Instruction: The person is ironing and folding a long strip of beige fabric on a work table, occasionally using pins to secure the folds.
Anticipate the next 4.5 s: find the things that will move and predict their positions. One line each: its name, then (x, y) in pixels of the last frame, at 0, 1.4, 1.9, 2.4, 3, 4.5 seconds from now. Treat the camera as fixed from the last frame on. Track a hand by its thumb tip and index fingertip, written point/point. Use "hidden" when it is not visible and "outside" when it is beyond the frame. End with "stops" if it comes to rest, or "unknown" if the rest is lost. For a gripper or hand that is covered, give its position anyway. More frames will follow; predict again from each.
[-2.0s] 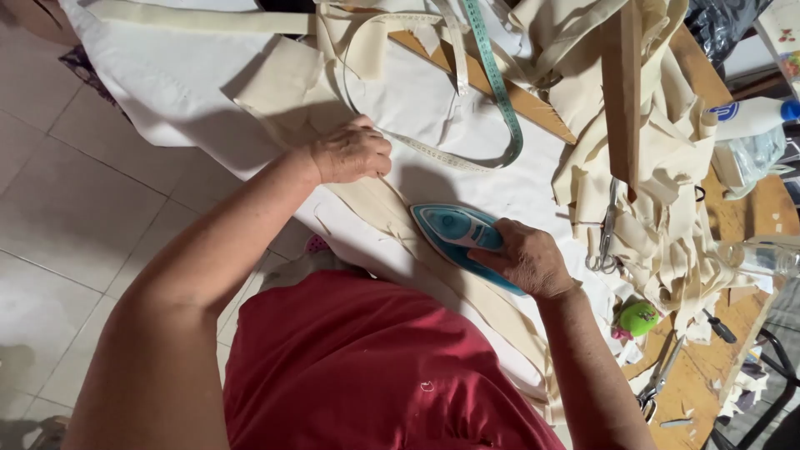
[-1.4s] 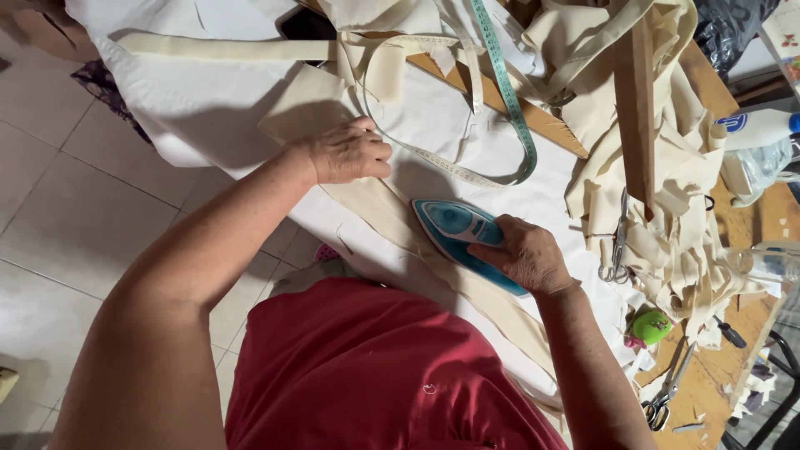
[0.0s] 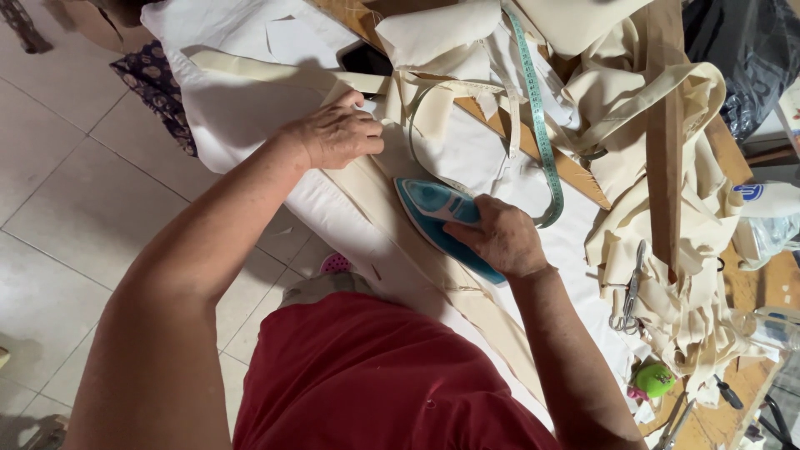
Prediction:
teal and white steam iron: (448, 221) hidden (682, 389) (647, 369) (649, 358) (649, 358)
long beige fabric strip: (419, 244) (491, 315) (512, 335) (485, 311) (480, 297) (471, 289)
left hand: (364, 148)/(363, 147) (560, 370)/(547, 366) (543, 340)/(538, 339) (480, 260)/(469, 240) (462, 235)/(461, 225) (471, 255)/(475, 253)

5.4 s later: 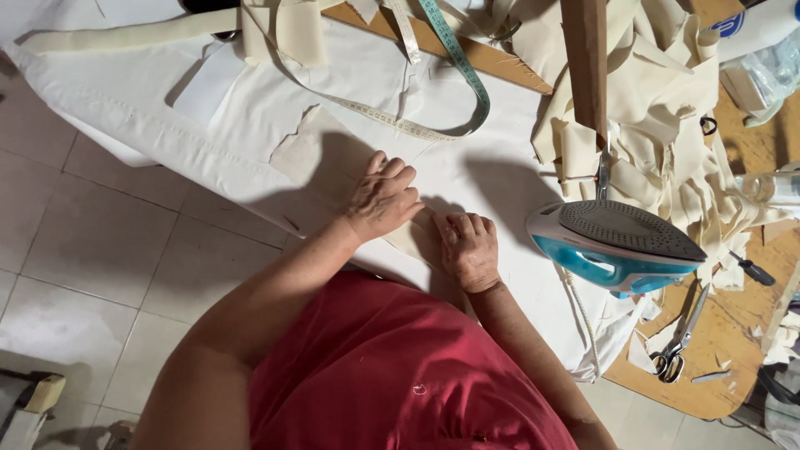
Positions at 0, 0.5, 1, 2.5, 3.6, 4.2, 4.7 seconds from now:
teal and white steam iron: (615, 246) (615, 246) (552, 242) (473, 211) (427, 191) (400, 174) (373, 153)
long beige fabric strip: (419, 231) (429, 241) (429, 250) (411, 232) (397, 227) (388, 216) (383, 213)
left hand: (420, 205)/(403, 202) (428, 212)/(413, 198) (424, 213)/(410, 202) (378, 165)/(373, 167) (334, 141)/(328, 147) (321, 128)/(324, 132) (295, 125)/(301, 125)
right hand: (446, 230)/(438, 219) (575, 297)/(598, 294) (553, 261)/(582, 227) (478, 225)/(484, 186) (424, 198)/(441, 161) (395, 177)/(414, 141) (364, 156)/(385, 120)

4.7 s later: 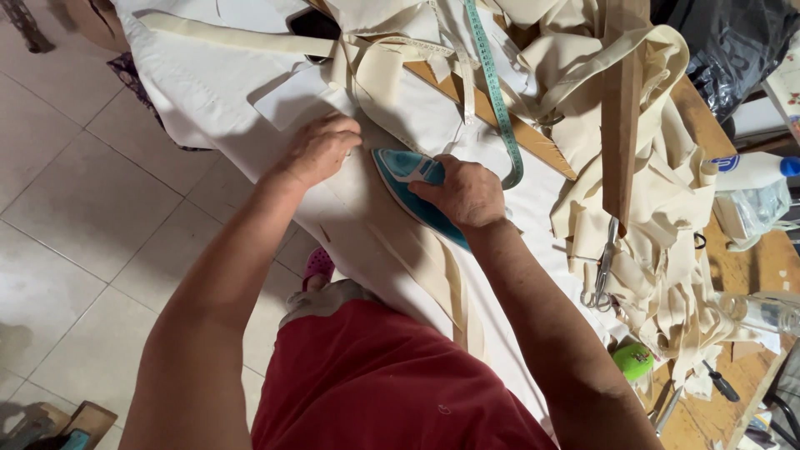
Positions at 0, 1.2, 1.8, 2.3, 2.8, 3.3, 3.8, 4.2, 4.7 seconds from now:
teal and white steam iron: (419, 188) (645, 352) (630, 372) (644, 374) stops
long beige fabric strip: (406, 244) (432, 260) (431, 271) (563, 307) (417, 169) (440, 175) (408, 197) (407, 200) (419, 218)
left hand: (350, 145)/(355, 147) (454, 335)/(457, 336) (464, 357)/(481, 350) (564, 262)/(583, 227) (321, 10)/outside (397, 160)/(421, 145) (384, 122)/(392, 118) (346, 152)/(350, 141) (380, 217)/(399, 202)
right hand: (413, 187)/(437, 162) (647, 369)/(651, 367) (617, 402)/(637, 400) (497, 425)/(500, 394) (552, 371)/(561, 348) (469, 369)/(512, 380) (541, 413)/(541, 411) (570, 393)/(588, 386) (552, 440)/(582, 441)

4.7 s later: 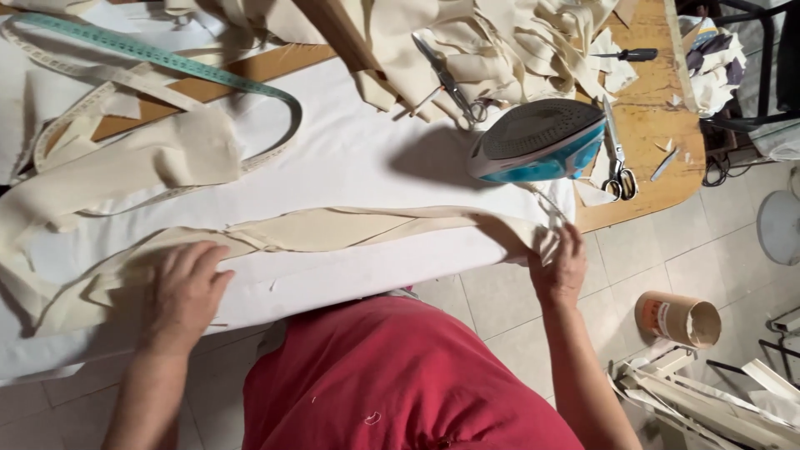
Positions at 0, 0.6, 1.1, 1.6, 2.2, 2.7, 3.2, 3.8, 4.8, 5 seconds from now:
long beige fabric strip: (256, 236) (316, 238) (320, 237) (316, 238) (302, 234) (295, 234) (303, 231) (322, 225) (324, 225) (331, 224)
left hand: (226, 272)/(221, 249) (294, 268)/(290, 257) (293, 269)/(287, 269) (299, 260)/(293, 255) (311, 234)/(303, 242) (308, 234)/(308, 238) (319, 236)/(326, 241) (340, 233)/(335, 233) (345, 234)/(351, 229) (361, 237)/(370, 233)
right hand: (539, 249)/(556, 227) (605, 196)/(612, 184) (477, 245)/(472, 229) (457, 242)/(452, 228) (407, 229)/(404, 222) (408, 221)/(407, 214) (415, 235)/(409, 225) (485, 224)/(482, 213) (472, 222)/(479, 211) (482, 232)/(484, 219)

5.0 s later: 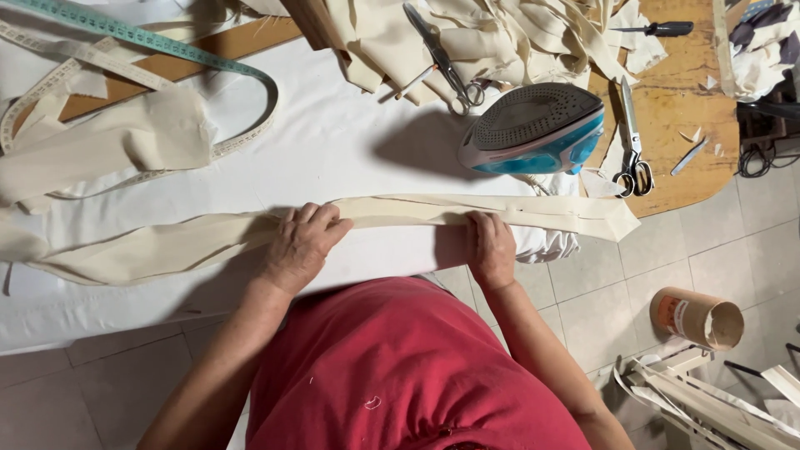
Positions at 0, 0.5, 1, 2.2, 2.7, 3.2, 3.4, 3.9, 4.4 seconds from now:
teal and white steam iron: (534, 130) (534, 130) (534, 130) (534, 130) (534, 130) (540, 135) (539, 121) (509, 213) (468, 200)
long beige fabric strip: (306, 215) (302, 223) (305, 224) (297, 249) (302, 249) (300, 253) (304, 253) (305, 251) (298, 249)
left hand: (335, 231)/(344, 227) (410, 241)/(407, 225) (412, 229)/(407, 227) (414, 234)/(421, 231) (414, 237)/(427, 232) (411, 237)/(425, 235) (410, 236)/(425, 234) (408, 235)/(422, 237) (369, 234)/(381, 236)
right hand: (471, 228)/(473, 214) (482, 220)/(478, 213) (463, 214)/(463, 209) (451, 223)/(462, 210) (484, 218)/(490, 213) (533, 179)/(564, 153) (539, 151)/(556, 136) (518, 228)/(537, 200) (478, 220)/(491, 185)

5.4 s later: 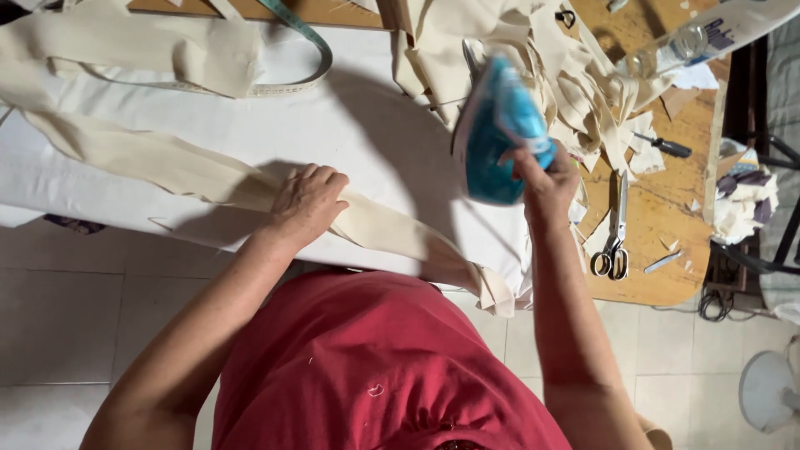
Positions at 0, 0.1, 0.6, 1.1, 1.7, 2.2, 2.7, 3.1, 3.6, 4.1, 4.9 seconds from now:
teal and white steam iron: (502, 131) (517, 148) (529, 167) stops
long beige fabric strip: (281, 196) (278, 191) (322, 205) (282, 184) (243, 173) (236, 167) (233, 163) (236, 165) (236, 164) (236, 164) (224, 158)
left hand: (343, 204)/(340, 188) (339, 202)/(334, 182) (331, 222)/(326, 194) (259, 174)/(271, 171) (219, 178)/(232, 170) (330, 225)/(317, 212) (337, 215)/(332, 208) (341, 207)/(341, 199) (341, 205)/(342, 203) (332, 210)/(341, 204) (306, 230)/(312, 197)
right hand: (510, 151)/(523, 154) (533, 172)/(540, 169) (560, 270)/(551, 273) (513, 310)/(504, 314) (538, 278)/(555, 291) (387, 245)/(385, 235) (377, 250)/(384, 225) (379, 263)/(387, 230) (376, 253)/(380, 226) (384, 251)/(387, 226) (330, 245)/(328, 214)

